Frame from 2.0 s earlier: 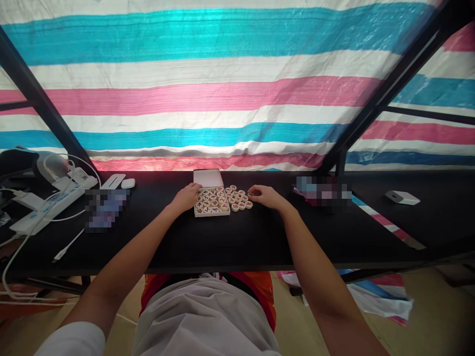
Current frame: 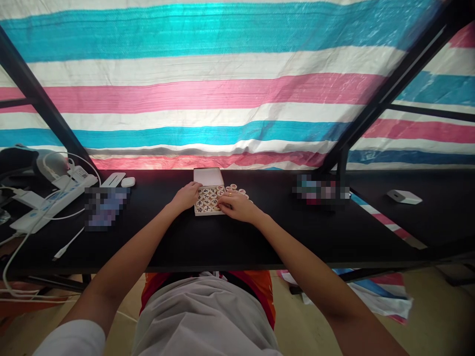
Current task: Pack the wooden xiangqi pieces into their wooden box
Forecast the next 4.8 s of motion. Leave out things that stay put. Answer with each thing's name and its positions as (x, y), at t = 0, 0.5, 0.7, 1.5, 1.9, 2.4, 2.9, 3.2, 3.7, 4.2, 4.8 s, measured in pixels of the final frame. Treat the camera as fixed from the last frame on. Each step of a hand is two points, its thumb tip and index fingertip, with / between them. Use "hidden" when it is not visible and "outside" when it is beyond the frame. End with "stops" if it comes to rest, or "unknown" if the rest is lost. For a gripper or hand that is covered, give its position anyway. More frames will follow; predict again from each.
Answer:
round wooden xiangqi piece: (242, 192) (242, 192) (242, 192) (242, 192) (242, 192) (249, 189) (226, 192) (222, 195) (208, 194) hidden hidden
left hand: (198, 190)/(203, 186) (198, 190)/(203, 186) (198, 190)/(203, 186) (197, 189)/(201, 184) (222, 205)/(222, 207) (221, 202)/(223, 202) (221, 201)/(223, 196) (223, 204)/(222, 200) (210, 198)/(210, 196) (219, 203)/(221, 200) (218, 206)/(221, 203)
right hand: (220, 205)/(218, 208) (222, 205)/(216, 206) (224, 207)/(217, 210) (255, 187)/(244, 187) (250, 189)/(240, 187) (248, 190)/(250, 191) (228, 198)/(230, 195) (224, 204)/(226, 196) (244, 187)/(242, 187) (242, 193)/(239, 192) (240, 192)/(235, 190)

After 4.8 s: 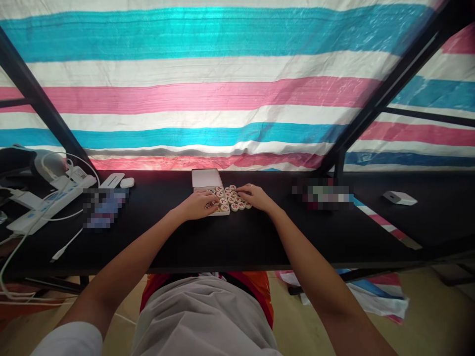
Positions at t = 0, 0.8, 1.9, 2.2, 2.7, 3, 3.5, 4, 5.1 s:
round wooden xiangqi piece: (234, 194) (249, 190) (221, 196) (206, 189) (208, 191) (211, 193) hidden hidden hidden
round wooden xiangqi piece: (244, 198) (244, 198) (244, 198) (244, 198) (244, 198) (244, 198) (244, 198) (244, 197) (223, 196)
left hand: (218, 207)/(221, 204) (217, 201)/(219, 200) (220, 197)/(220, 190) (207, 191)/(209, 186) (209, 192)/(209, 193) (210, 194)/(213, 190) (209, 196)/(213, 195) (210, 196)/(213, 196) (223, 205)/(224, 202)
right hand: (240, 193)/(234, 191) (249, 192)/(252, 192) (222, 200)/(221, 192) (239, 186)/(237, 183) (241, 189)/(239, 190) (249, 193)/(243, 190) (250, 199)/(241, 196) (245, 200)/(241, 196) (225, 206)/(223, 193)

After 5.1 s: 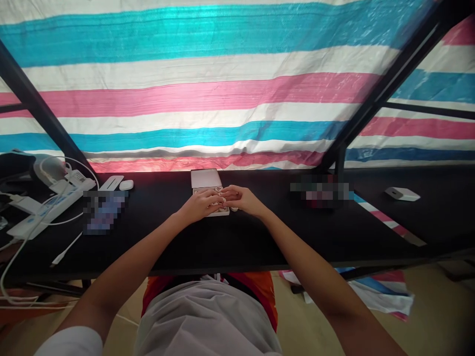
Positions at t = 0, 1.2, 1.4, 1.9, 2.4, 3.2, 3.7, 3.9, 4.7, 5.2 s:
round wooden xiangqi piece: (222, 197) (206, 192) (206, 193) hidden hidden hidden hidden hidden hidden hidden
left hand: (223, 206)/(223, 203) (204, 193)/(213, 188) (203, 193)/(211, 192) (203, 192)/(210, 189) (199, 192)/(206, 191) stops
right hand: (225, 207)/(222, 194) (242, 191)/(239, 189) (242, 194)/(240, 193) (242, 195)/(239, 194) (243, 200)/(238, 195) (242, 202)/(238, 196) (247, 211)/(238, 199) (248, 212)/(237, 198) (247, 206)/(241, 197) (243, 198)/(242, 195)

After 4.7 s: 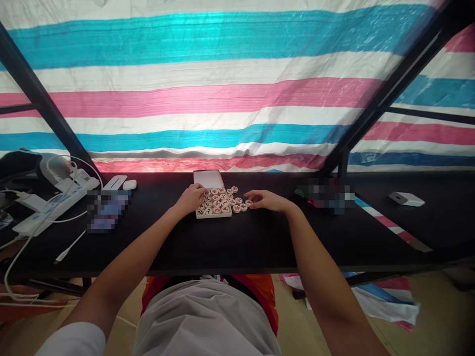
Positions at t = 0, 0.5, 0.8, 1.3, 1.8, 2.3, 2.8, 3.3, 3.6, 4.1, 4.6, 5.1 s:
round wooden xiangqi piece: (249, 202) (248, 197) (248, 198) (248, 198) (248, 199) (239, 190) (227, 197) (210, 190) (204, 192) (207, 193) hidden hidden
left hand: (203, 193)/(209, 193) (203, 193)/(209, 193) (203, 193)/(209, 194) (203, 194)/(209, 193) (203, 193)/(209, 193) (204, 187)/(210, 185) (222, 205)/(225, 202) (212, 196)/(214, 187) (205, 196)/(204, 194) (207, 194)/(208, 194) (206, 195)/(210, 192) (205, 197)/(214, 194)
right hand: (250, 208)/(243, 198) (246, 200)/(245, 197) (246, 201)/(245, 196) (248, 203)/(244, 196) (248, 202)/(244, 197) (237, 194)/(236, 185) (224, 204)/(226, 197) (232, 195)/(231, 188) (244, 194)/(242, 191) (239, 201)/(238, 196) stops

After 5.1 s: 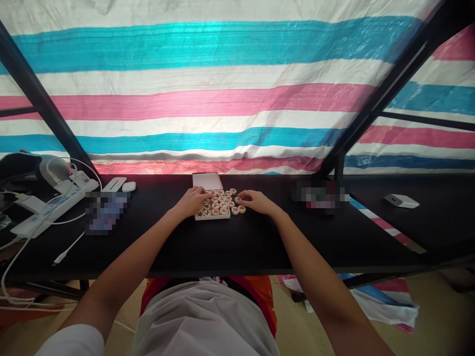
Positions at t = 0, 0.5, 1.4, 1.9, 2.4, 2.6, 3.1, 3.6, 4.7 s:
round wooden xiangqi piece: (238, 200) (239, 200) (225, 204) (214, 203) (206, 202) (206, 202) hidden hidden hidden
round wooden xiangqi piece: (242, 209) (242, 209) (242, 209) (242, 209) (242, 209) (242, 209) (240, 207) (223, 204) (207, 203)
left hand: (204, 199)/(213, 195) (205, 199)/(213, 195) (228, 218)/(226, 213) (217, 206)/(216, 207) (208, 203)/(209, 205) (208, 201)/(210, 204) (199, 193)/(198, 194) (221, 211)/(218, 210) (211, 207)/(207, 208)
right hand: (237, 201)/(237, 199) (237, 201)/(237, 199) (222, 214)/(219, 208) (224, 207)/(222, 203) (239, 199)/(237, 198) (239, 200)/(237, 199) (242, 211)/(241, 207) (224, 211)/(224, 204) (235, 213)/(235, 209)

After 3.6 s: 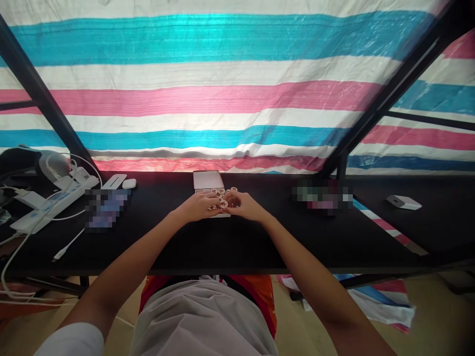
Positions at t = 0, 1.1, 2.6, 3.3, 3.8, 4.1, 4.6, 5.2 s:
round wooden xiangqi piece: (223, 203) (207, 201) hidden hidden hidden hidden hidden hidden
round wooden xiangqi piece: hidden (234, 207) (205, 204) hidden hidden hidden hidden hidden
round wooden xiangqi piece: (232, 202) (232, 202) (232, 202) (234, 201) (233, 198) (231, 195) (221, 199) (200, 195)
left hand: (222, 210)/(219, 209) (211, 205)/(208, 206) (208, 212)/(207, 213) (205, 200)/(204, 195) (205, 197)/(209, 197) (216, 201)/(218, 197) (220, 205)/(222, 197) (202, 194)/(201, 194)
right hand: (225, 210)/(225, 202) (236, 212)/(236, 208) (233, 207)/(230, 201) (234, 205)/(235, 203) (235, 202)/(236, 199) (231, 198)/(229, 195) (225, 203)/(226, 200) (232, 201)/(234, 200)

